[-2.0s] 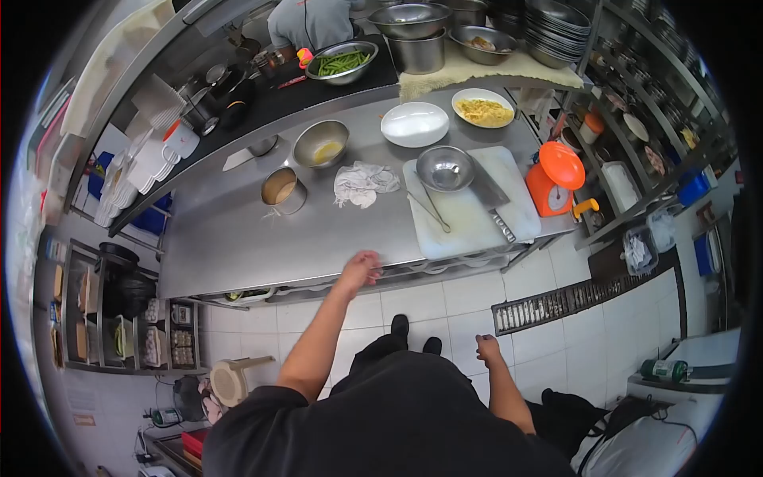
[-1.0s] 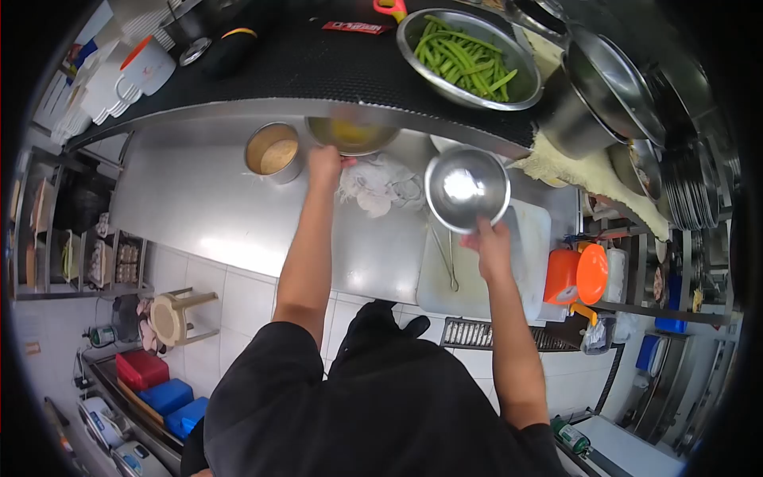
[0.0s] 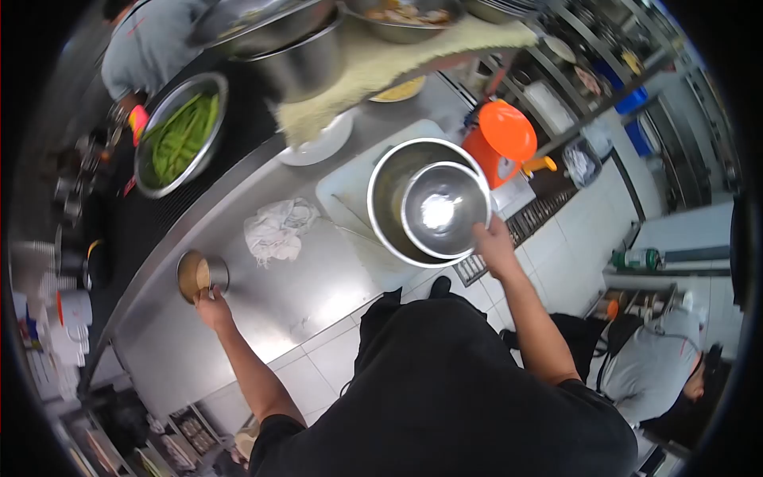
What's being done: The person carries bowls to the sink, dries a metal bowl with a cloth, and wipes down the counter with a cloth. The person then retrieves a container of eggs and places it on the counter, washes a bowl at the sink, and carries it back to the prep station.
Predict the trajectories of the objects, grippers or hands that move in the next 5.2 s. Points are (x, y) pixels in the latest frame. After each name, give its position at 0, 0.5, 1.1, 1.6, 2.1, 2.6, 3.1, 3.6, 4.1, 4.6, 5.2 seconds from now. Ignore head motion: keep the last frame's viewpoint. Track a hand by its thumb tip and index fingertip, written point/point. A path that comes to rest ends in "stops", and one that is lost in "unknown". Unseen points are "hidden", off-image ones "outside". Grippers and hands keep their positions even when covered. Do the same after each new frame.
large steel mixing bowl with yellow residue: (427, 202) (581, 219) (634, 234) (655, 214) (671, 226) (688, 183) (693, 193) (700, 190) (705, 189) (699, 183) (689, 175)
small shallow steel bowl: (445, 211) (581, 232) (623, 244) (648, 223) (665, 233) (686, 189) (691, 196) (698, 191) (704, 190) (699, 184) (690, 176)
steel canister with orange residue: (203, 275) (303, 204) (608, 173) (646, 162) (674, 159) (676, 139) (690, 144) (694, 145) (697, 148) (698, 165) (684, 162)
left hand: (216, 289)/(207, 287) (330, 243)/(317, 238) (617, 204)/(622, 199) (647, 172)/(649, 169) (674, 163)/(674, 160) (678, 146)/(678, 144) (690, 145)/(690, 144) (695, 147)/(695, 145) (697, 149)/(697, 148) (698, 166)/(698, 165) (685, 164)/(684, 163)
right hand: (475, 224)/(470, 214) (596, 249)/(591, 242) (629, 263)/(628, 257) (650, 236)/(648, 234) (665, 239)/(663, 240) (687, 195)/(686, 195) (690, 198)/(689, 198) (698, 192)/(697, 191) (704, 191)/(703, 191) (701, 186)/(700, 188) (693, 183)/(693, 185)

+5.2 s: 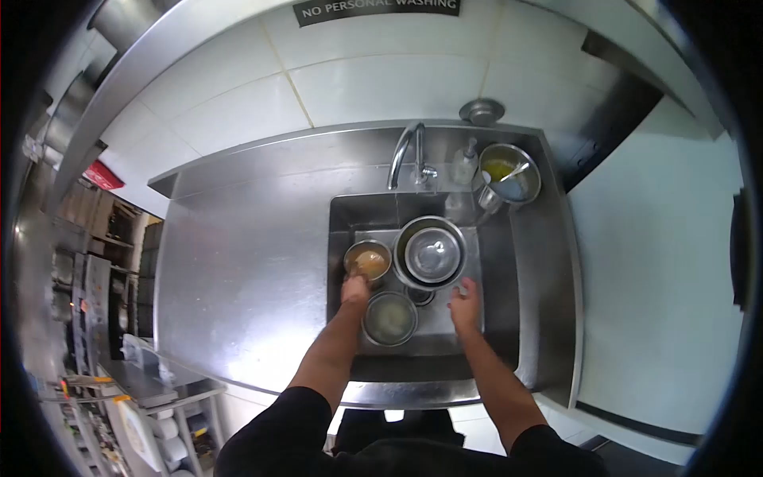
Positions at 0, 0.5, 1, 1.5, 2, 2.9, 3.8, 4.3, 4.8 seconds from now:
left hand: (370, 285)/(366, 282) (386, 246)/(377, 240) (401, 221)/(404, 219) (353, 257)/(349, 260) (282, 441)/(284, 439) outside outside outside outside
right hand: (455, 286)/(466, 276) (421, 218)/(433, 188) (403, 196)/(402, 200) (424, 185)/(425, 181) (436, 181)/(433, 181) (261, 451)/(242, 446) (247, 441)/(243, 441) (225, 458)/(225, 455) outside

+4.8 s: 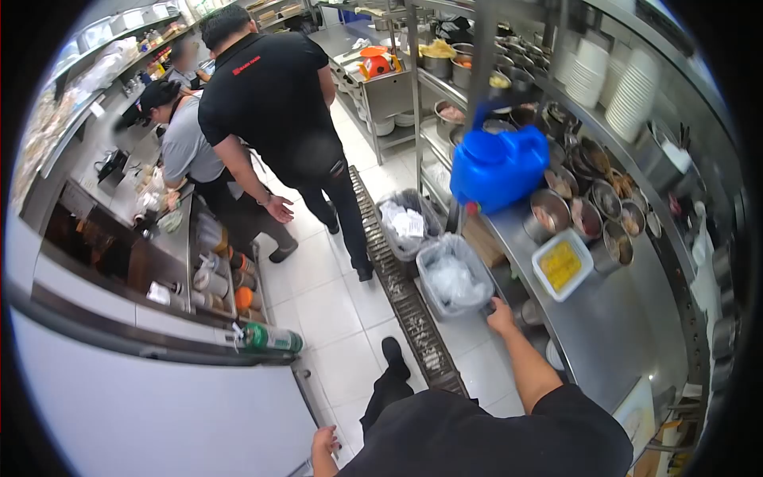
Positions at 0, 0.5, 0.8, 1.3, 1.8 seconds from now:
left hand: (331, 423)/(330, 425) (302, 236)/(300, 238) (319, 177)/(317, 182) (365, 116)/(365, 121) (411, 82)/(408, 84)
right hand: (484, 320)/(489, 304) (413, 188)/(419, 176) (403, 83)/(407, 78) (412, 23)/(424, 15) (410, 23)/(429, 20)

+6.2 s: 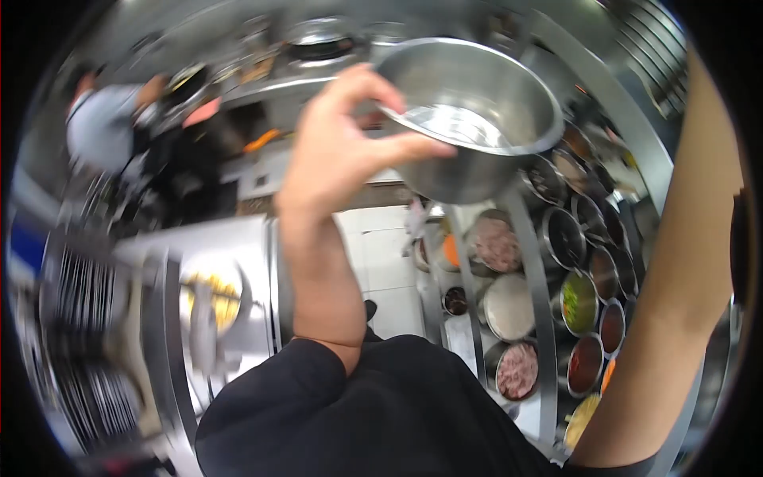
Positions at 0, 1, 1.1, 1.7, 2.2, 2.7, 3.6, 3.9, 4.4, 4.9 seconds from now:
deep empty steel pot: hidden (398, 461) (400, 466) (472, 468) (537, 452) (594, 426) (638, 380) (639, 379) (662, 359) (669, 363)
white paper towel: hidden hidden hidden hidden (699, 269) (699, 269) (697, 263) (700, 264) (701, 341) (683, 348)

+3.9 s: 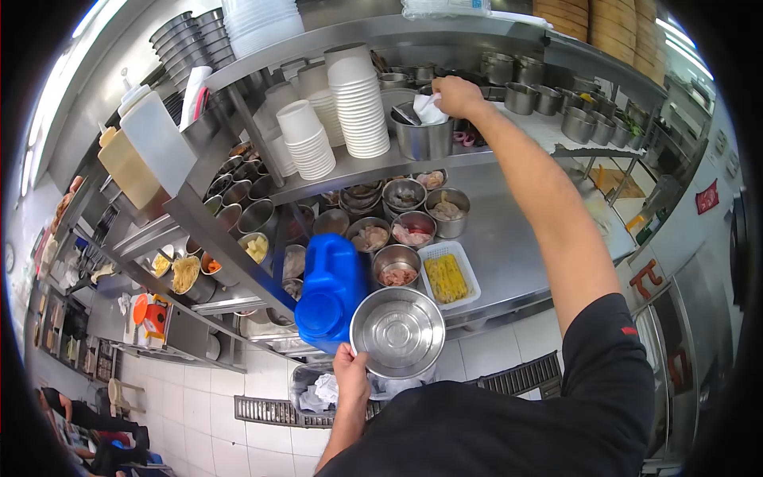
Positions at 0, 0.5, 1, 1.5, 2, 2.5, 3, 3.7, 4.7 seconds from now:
deep empty steel pot: (397, 332) (411, 283) (445, 292) (433, 292) (431, 296) (427, 299) (419, 284) (422, 286) (388, 325)
white paper towel: (429, 109) (429, 190) (427, 241) (424, 276) (423, 262) (453, 267) (419, 289) hidden hidden
left hand: (369, 353)/(357, 354) (375, 289)/(363, 305) (405, 299)/(395, 310) (394, 296)/(380, 307) (390, 299)/(379, 310) (394, 305)/(381, 318) (385, 299)/(373, 313) (378, 292)/(368, 304) (370, 344)/(362, 351)
right hand: (439, 100)/(439, 92) (450, 193)/(453, 181) (412, 277)/(414, 258) (427, 291)/(424, 285) (413, 283)/(413, 271) (438, 288)/(437, 275) (431, 296)/(427, 287) (432, 294)/(432, 289) (374, 310)/(374, 304)

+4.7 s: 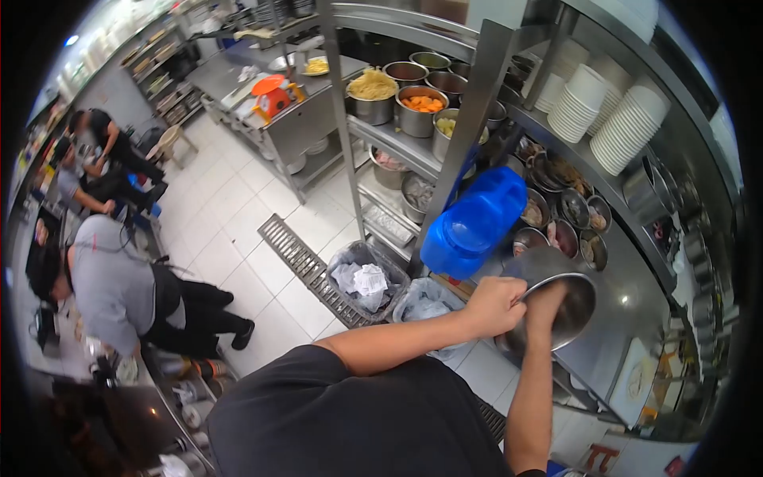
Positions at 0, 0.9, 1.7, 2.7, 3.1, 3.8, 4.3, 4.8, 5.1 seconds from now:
deep empty steel pot: (548, 304) (319, 293) (220, 211) (175, 110) (184, 89) (208, 67) stops
crumpled white rag: (248, 73) (248, 73) (248, 73) (248, 73) (246, 73) (292, 50) (259, 60) (243, 56) (225, 71)
left hand: (518, 303)/(508, 302) (282, 307)/(274, 316) (196, 217)/(192, 221) (163, 114)/(162, 113) (174, 90)/(172, 89) (199, 68)/(198, 69) (201, 64)/(199, 67) (190, 92)/(192, 92) (204, 95)/(207, 94)
right hand: (528, 277)/(531, 272) (315, 319)/(317, 316) (328, 244)/(335, 242) (221, 77)/(226, 72) (237, 71)/(244, 65) (282, 44)/(289, 43) (251, 56)/(255, 52) (236, 55)/(239, 53) (222, 66)/(223, 64)

